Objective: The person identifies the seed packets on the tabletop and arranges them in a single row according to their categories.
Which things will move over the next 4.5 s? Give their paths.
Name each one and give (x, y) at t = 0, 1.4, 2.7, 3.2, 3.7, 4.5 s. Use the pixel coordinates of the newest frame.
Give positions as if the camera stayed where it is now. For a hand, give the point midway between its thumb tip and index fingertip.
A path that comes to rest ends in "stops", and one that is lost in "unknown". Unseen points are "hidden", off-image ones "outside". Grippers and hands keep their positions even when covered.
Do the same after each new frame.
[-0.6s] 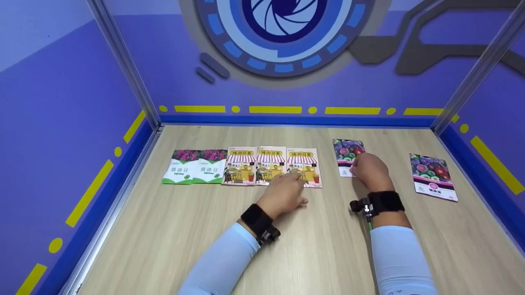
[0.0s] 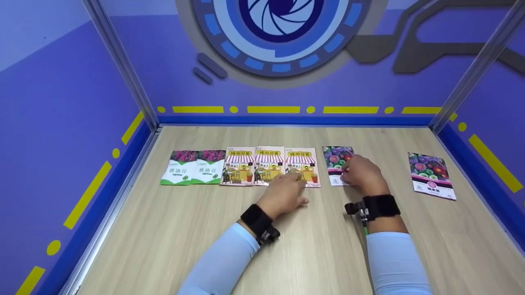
purple aster flower seed packet: (431, 175) (431, 175) (420, 171) (386, 167) (371, 167) hidden
left hand: (310, 194) (311, 200) (324, 210) (322, 206) (314, 205) unknown
right hand: (345, 177) (338, 173) (412, 182) (385, 177) (369, 177) unknown

